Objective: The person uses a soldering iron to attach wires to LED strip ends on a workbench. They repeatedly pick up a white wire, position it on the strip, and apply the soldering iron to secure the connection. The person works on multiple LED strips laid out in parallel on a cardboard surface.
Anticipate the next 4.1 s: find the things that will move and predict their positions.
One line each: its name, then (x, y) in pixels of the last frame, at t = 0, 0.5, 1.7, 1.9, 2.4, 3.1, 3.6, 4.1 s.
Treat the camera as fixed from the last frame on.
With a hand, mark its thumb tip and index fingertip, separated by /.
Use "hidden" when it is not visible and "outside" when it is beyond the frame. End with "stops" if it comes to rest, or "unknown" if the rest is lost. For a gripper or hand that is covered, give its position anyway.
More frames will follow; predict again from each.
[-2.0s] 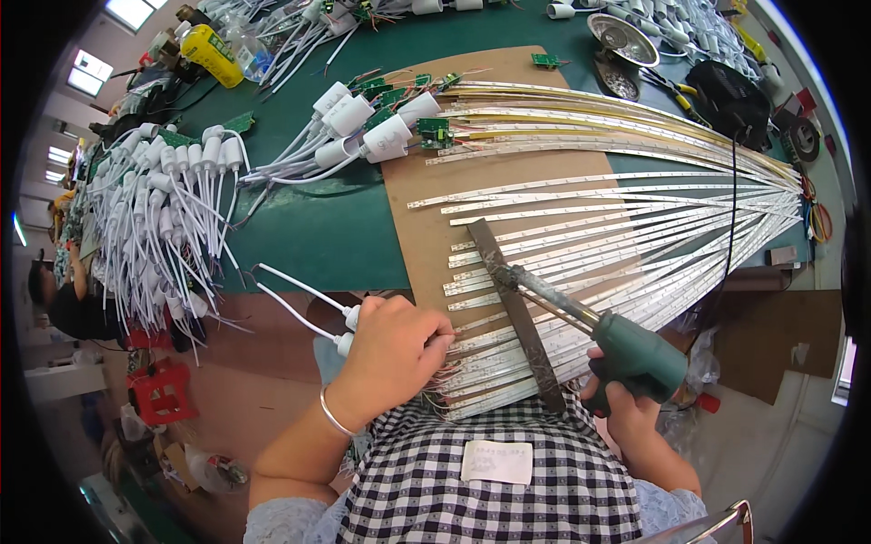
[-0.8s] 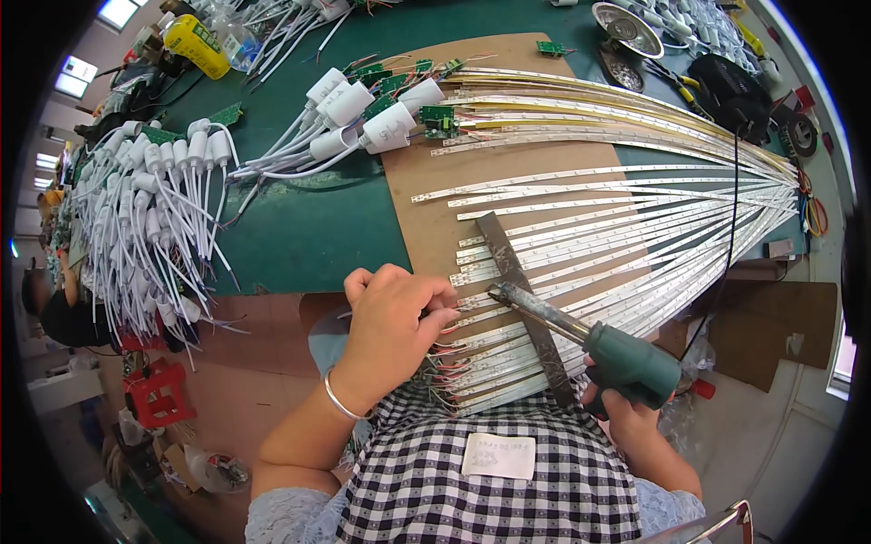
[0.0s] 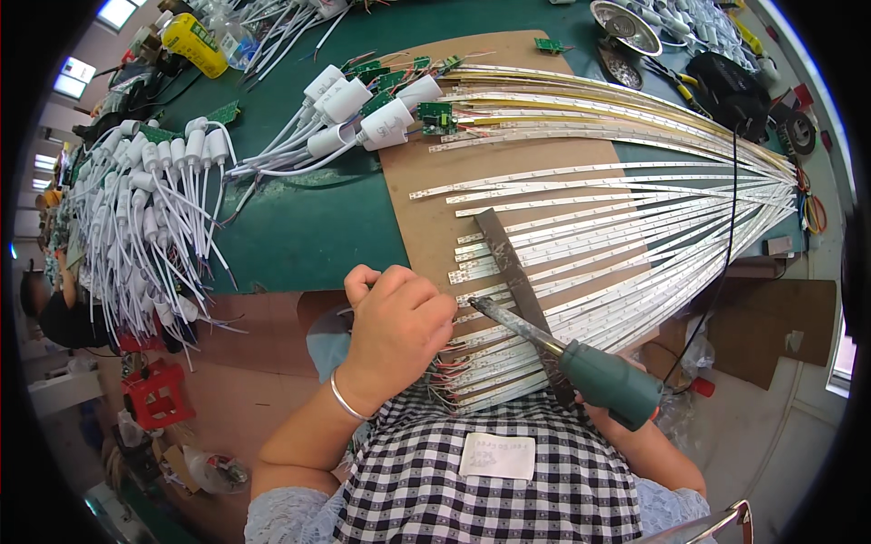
green soldering gun: (592, 373) (586, 372) (620, 356) (614, 358) (622, 259) (614, 233) (620, 242) (600, 382)
right hand: (576, 407)/(578, 371) (574, 405)/(576, 369) (599, 387)/(596, 349) (593, 389)/(588, 365) (621, 315)/(604, 248) (616, 286)/(596, 226) (615, 305)/(595, 244) (589, 393)/(583, 380)

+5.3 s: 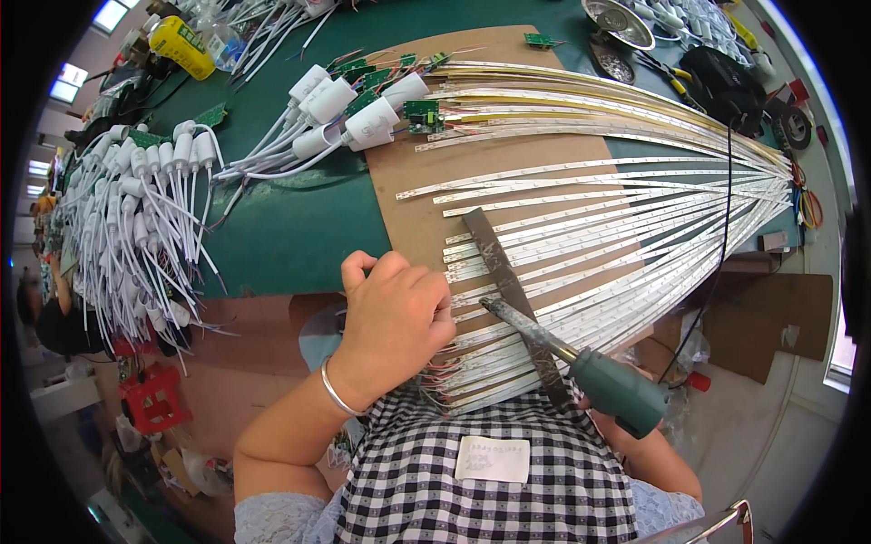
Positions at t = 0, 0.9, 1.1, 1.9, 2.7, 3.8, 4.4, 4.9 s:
green soldering gun: (602, 381) (596, 376) (595, 376) (574, 383) (621, 323) (590, 374) (608, 371) (616, 365)
left hand: (435, 309)/(436, 314) (435, 316)/(432, 317) (428, 314)/(432, 315) (432, 316)/(434, 314) (452, 306)/(448, 300) unknown
right hand: (587, 402)/(579, 381) (582, 408)/(577, 383) (581, 409)/(576, 383) (563, 413)/(562, 377) (607, 341)/(604, 320) (579, 402)/(590, 357) (595, 387)/(588, 365) (591, 387)/(585, 369)

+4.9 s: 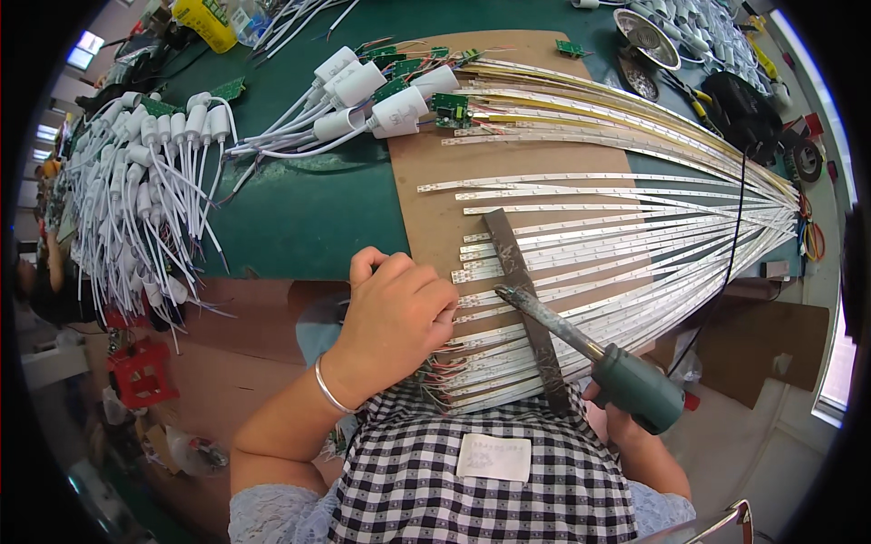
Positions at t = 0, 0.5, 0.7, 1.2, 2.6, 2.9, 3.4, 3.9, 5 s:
green soldering gun: (622, 375) (587, 381) (585, 379) (618, 372) (625, 364) (643, 340) (653, 326) (665, 322) (608, 363)
white LED driver with cable: hidden hidden hidden hidden hidden hidden hidden (301, 43) (362, 230)
left hand: (442, 309)/(445, 310) (439, 303)/(441, 305) (438, 302)/(440, 305) (440, 302)/(442, 302) (440, 318)/(442, 319) (445, 320)/(443, 317) (410, 73)/(400, 65) outside (438, 304)/(439, 299)
right hand: (596, 395)/(591, 377) (581, 391)/(572, 381) (575, 394)/(568, 382) (593, 391)/(589, 369) (606, 396)/(597, 351) (620, 377)/(616, 334) (632, 359)/(631, 326) (645, 350)/(639, 322) (596, 400)/(593, 357)

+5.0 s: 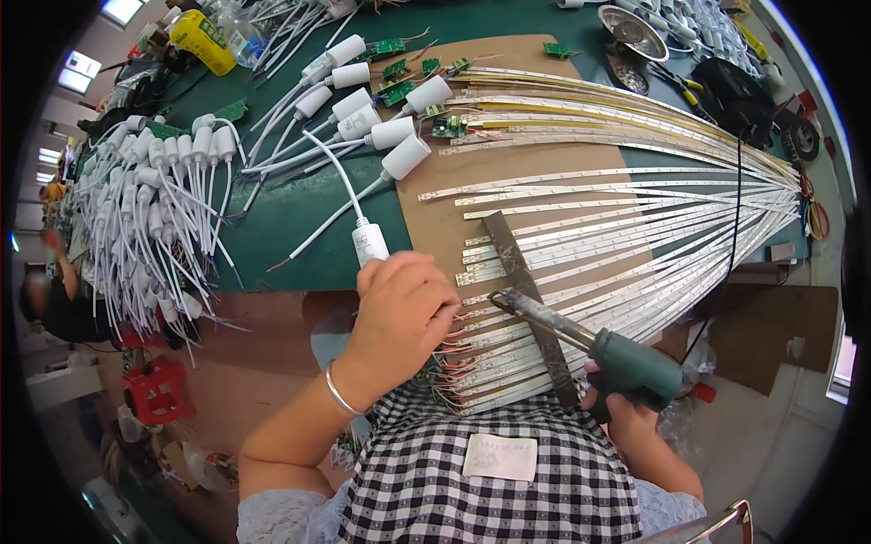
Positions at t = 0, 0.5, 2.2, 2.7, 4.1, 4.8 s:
green soldering gun: (619, 360) (603, 379) (595, 371) (620, 364) stops
right hand: (608, 398)/(604, 356) (588, 396)/(584, 377) (588, 390)/(584, 373) (602, 385)/(597, 357) (598, 384)/(596, 358) (596, 387)/(590, 367)

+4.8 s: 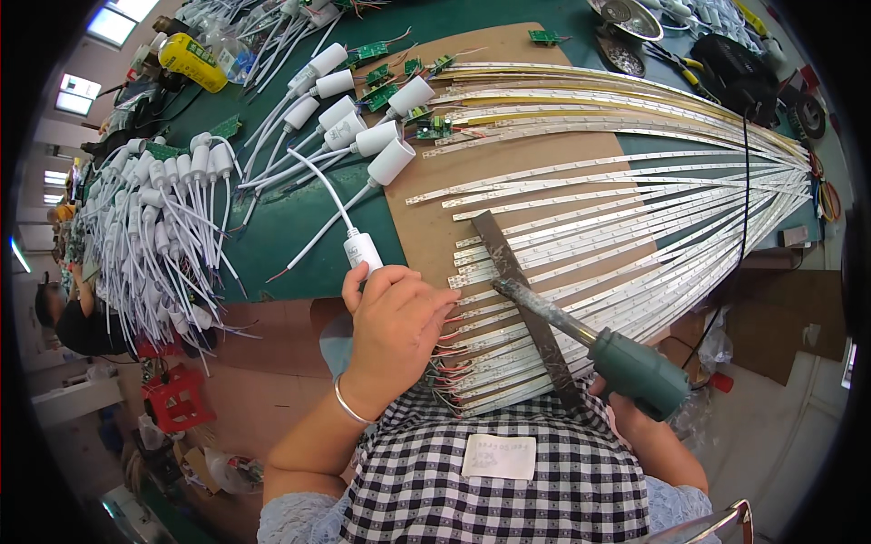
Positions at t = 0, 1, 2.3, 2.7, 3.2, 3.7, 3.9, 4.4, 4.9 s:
green soldering gun: (621, 362) (589, 371) (655, 352) (657, 337) (665, 331) (667, 318) (668, 324) (640, 349) (611, 355)
white LED driver with cable: (363, 253) (364, 252) hidden (384, 317) (389, 312) (389, 312) (389, 312) hidden hidden
white LED driver with cable: (391, 162) (391, 162) (391, 162) (391, 162) (390, 170) (364, 173) (350, 178) (345, 284) (346, 299)
left hand: (446, 306)/(449, 300) (448, 309)/(447, 308) (397, 295)/(405, 274) (404, 341)/(380, 299) (432, 115)/(426, 108) (393, 84)/(406, 91) (387, 83)/(394, 89) (433, 307)/(435, 300) (437, 310)/(443, 296)
right hand: (601, 386)/(594, 366) (587, 390)/(580, 374) (631, 378)/(625, 341) (640, 369)/(637, 326) (649, 363)/(647, 325) (650, 353)/(649, 311) (651, 360)/(652, 314) (621, 384)/(620, 341) (592, 385)/(584, 362)

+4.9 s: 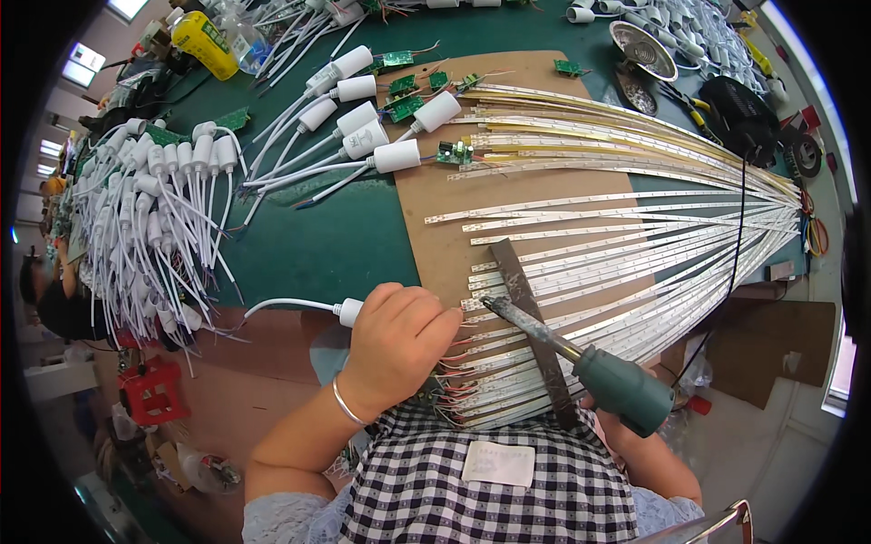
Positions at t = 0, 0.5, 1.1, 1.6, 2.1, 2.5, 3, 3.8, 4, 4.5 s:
green soldering gun: (606, 378) (599, 379) (602, 375) (594, 372) (588, 372) (591, 373) (591, 368) (620, 361) (620, 361) (613, 367)
left hand: (444, 329)/(453, 317) (442, 331)/(452, 317) (444, 314)/(442, 312) (446, 314)/(441, 317) (446, 315)/(441, 318) (439, 317)/(441, 317) (439, 317)/(440, 317) (440, 318)/(441, 317) (444, 320)/(445, 314) (449, 312)/(450, 312)
right hand: (587, 406)/(580, 384) (583, 407)/(580, 385) (587, 406)/(581, 384) (582, 406)/(576, 383) (578, 406)/(570, 382) (579, 409)/(573, 386) (584, 405)/(580, 378) (610, 396)/(603, 354) (609, 399)/(601, 355) (602, 401)/(595, 360)

